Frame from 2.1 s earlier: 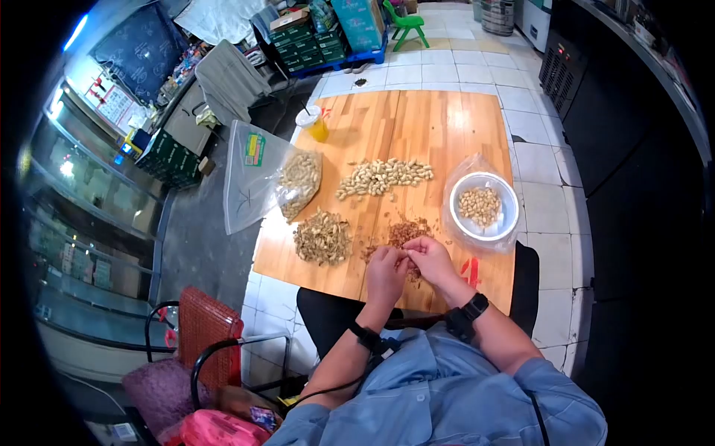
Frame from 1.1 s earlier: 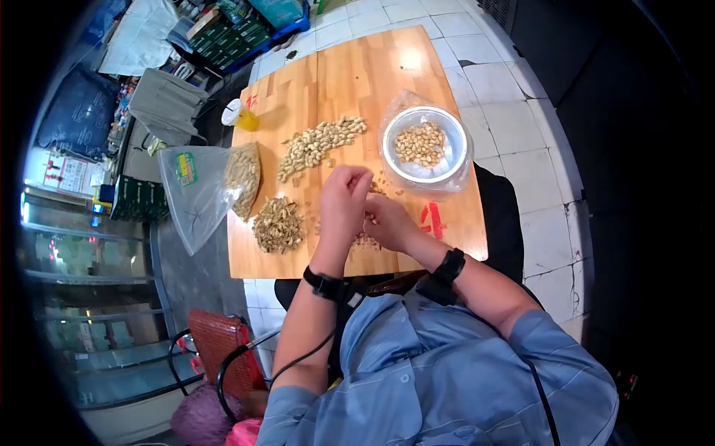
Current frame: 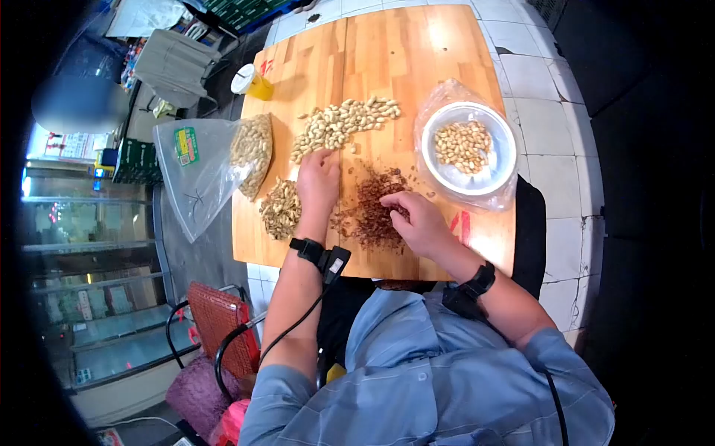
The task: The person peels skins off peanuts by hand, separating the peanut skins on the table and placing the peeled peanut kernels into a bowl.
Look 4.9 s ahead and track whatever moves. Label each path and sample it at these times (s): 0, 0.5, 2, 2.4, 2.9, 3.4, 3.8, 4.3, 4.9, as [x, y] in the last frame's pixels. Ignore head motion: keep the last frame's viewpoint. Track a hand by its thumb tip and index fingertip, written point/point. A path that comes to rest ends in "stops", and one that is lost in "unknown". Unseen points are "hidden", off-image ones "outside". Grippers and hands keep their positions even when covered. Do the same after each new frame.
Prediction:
peanut in shell: [352, 148] [353, 143] [332, 237] [335, 239] [339, 238] [342, 238] [345, 237] [356, 227] [369, 216]
left hand: [335, 161]/[329, 157] [356, 146]/[347, 146] [332, 241]/[336, 231] [330, 241]/[340, 232] [346, 237]/[355, 236] [348, 237]/[359, 234] [345, 241]/[355, 239] [345, 232]/[353, 229] [370, 220]/[376, 217]
right hand: [396, 213]/[388, 202] [390, 199]/[388, 192] [336, 239]/[337, 238] [342, 247]/[345, 243] [327, 239]/[325, 239] [337, 227]/[331, 235] [344, 225]/[331, 238] [350, 222]/[337, 222] [376, 208]/[361, 207]

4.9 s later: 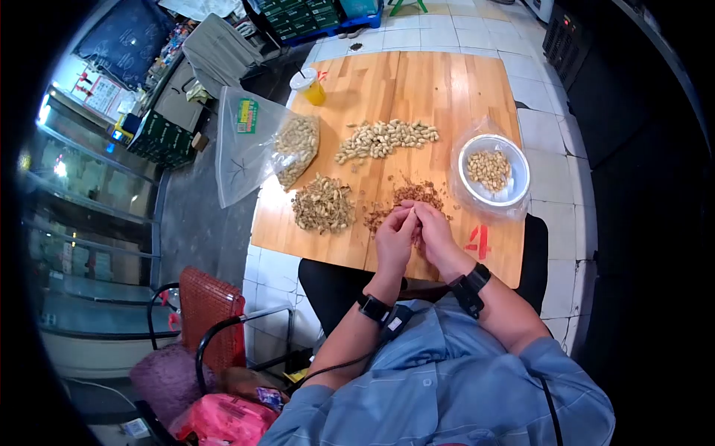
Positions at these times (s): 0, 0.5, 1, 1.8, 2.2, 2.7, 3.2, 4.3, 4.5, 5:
left hand: [412, 212]/[416, 212] [413, 216]/[411, 212] [319, 200]/[315, 192] [405, 215]/[409, 213] [408, 216]/[408, 213] [411, 220]/[408, 212] [413, 226]/[411, 218] [410, 223]/[410, 225] [410, 219]/[411, 220] [409, 213]/[412, 218]
right hand: [418, 203]/[404, 202] [419, 212]/[409, 205] [423, 202]/[413, 206] [411, 214]/[408, 215] [413, 212]/[407, 212] [416, 214]/[413, 213] [416, 216]/[412, 222] [419, 217]/[416, 227] [420, 214]/[418, 224] [417, 216]/[416, 221]

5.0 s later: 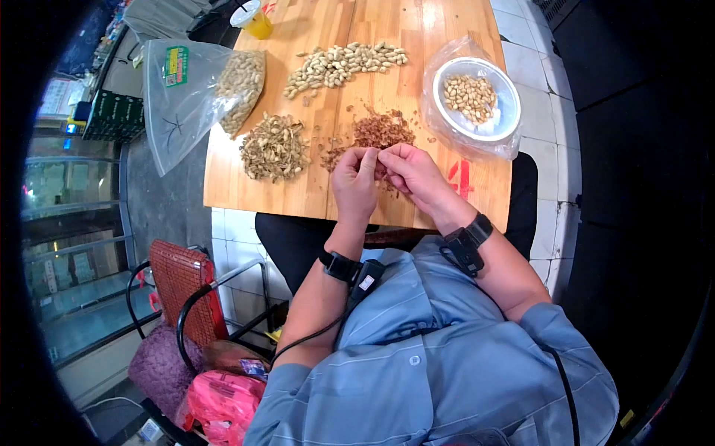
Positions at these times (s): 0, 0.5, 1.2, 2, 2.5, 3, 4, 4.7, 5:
peanut kernel: [378, 152] [386, 149] [380, 158] [370, 158] [380, 152] [476, 87] hidden hidden hidden
left hand: [373, 150]/[377, 155] [361, 150]/[355, 137] [378, 165]/[373, 164] [370, 162]/[370, 160] [345, 155]/[349, 159] [351, 158]/[348, 149] [364, 154]/[363, 141] [382, 169]/[379, 164] [379, 167]/[375, 161]
right hand: [384, 153]/[382, 159] [394, 147]/[394, 155] [384, 156]/[387, 165] [375, 153]/[376, 165] [386, 145]/[386, 159] [475, 82]/[476, 98] [405, 132]/[399, 145] [379, 153]/[368, 162] [383, 160]/[377, 166]

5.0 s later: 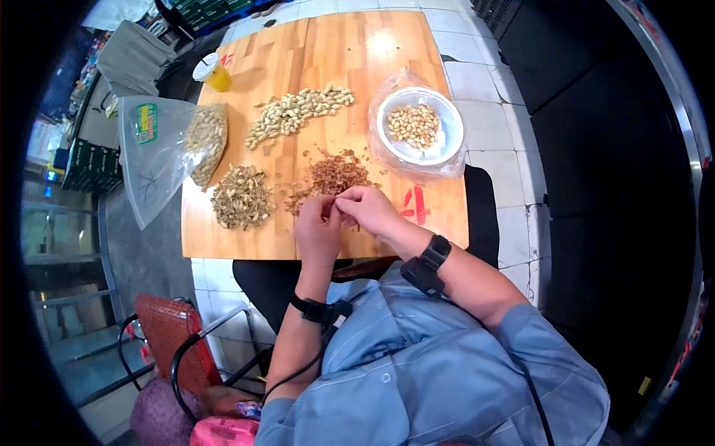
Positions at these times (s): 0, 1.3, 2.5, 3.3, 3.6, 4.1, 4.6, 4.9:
peanut kernel: [335, 200] [328, 195] [323, 198] [341, 179] [388, 127] hidden hidden hidden
peanut in shell: hidden hidden hidden hidden hidden hidden [325, 111] [296, 163]
left hand: [335, 205]/[331, 200] [327, 200]/[328, 204] [309, 200]/[316, 203] [310, 197]/[308, 201] [300, 204]/[306, 197] [297, 209]/[303, 194] [289, 203]/[290, 194] [288, 194]/[287, 183]
right hand: [338, 198]/[334, 205] [335, 192]/[335, 204] [328, 196]/[325, 194] [350, 179]/[341, 178] [397, 129]/[388, 128] [330, 124]/[326, 120] [326, 116]/[328, 112] [299, 166]/[298, 158]

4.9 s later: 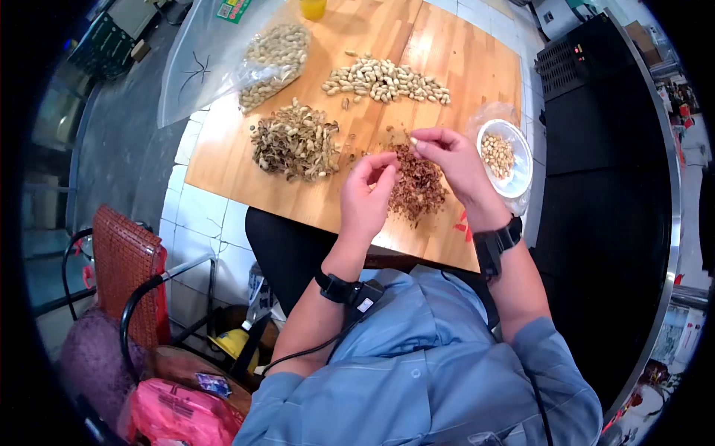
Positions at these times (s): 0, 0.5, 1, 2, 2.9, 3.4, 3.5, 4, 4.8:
peanut in shell: [414, 140] [424, 193] [427, 197] hidden hidden [408, 187] hidden hidden hidden
left hand: [393, 168]/[392, 155] [418, 196]/[417, 189] [422, 200]/[427, 195] [411, 193]/[418, 190] [418, 187]/[416, 184] [408, 188]/[404, 182] [375, 174]/[370, 167] [339, 146]/[337, 137] [425, 194]/[424, 186]
right hand: [419, 146]/[416, 137] [432, 197]/[427, 184] [434, 201]/[426, 189] [416, 179]/[392, 178] [420, 189]/[406, 181] [421, 195]/[410, 188] [426, 190]/[415, 185] [429, 187]/[420, 188] [435, 186]/[428, 189]

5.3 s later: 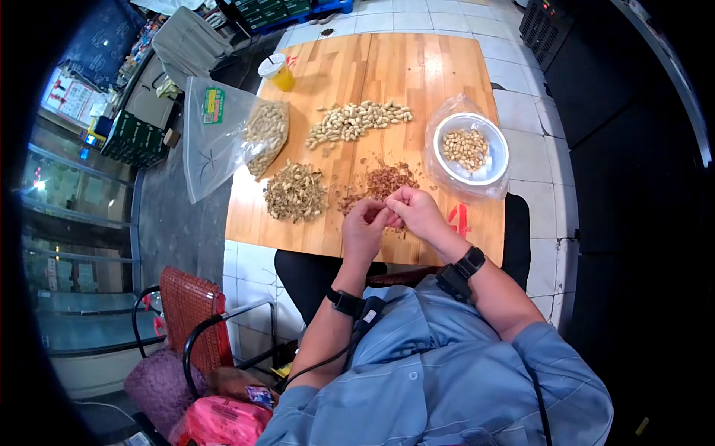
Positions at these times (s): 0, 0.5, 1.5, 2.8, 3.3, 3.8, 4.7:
left hand: [387, 209]/[384, 207] [382, 203]/[380, 200] [360, 210]/[368, 202] [348, 201]/[353, 195] [351, 207]/[357, 208] [348, 209]/[349, 200] [356, 206]/[362, 202]
right hand: [389, 200]/[387, 205] [387, 191]/[377, 193] [456, 147]/[448, 140] [361, 196]/[362, 192] [359, 210]/[360, 204] [360, 211]/[359, 203] [362, 199]/[358, 195]

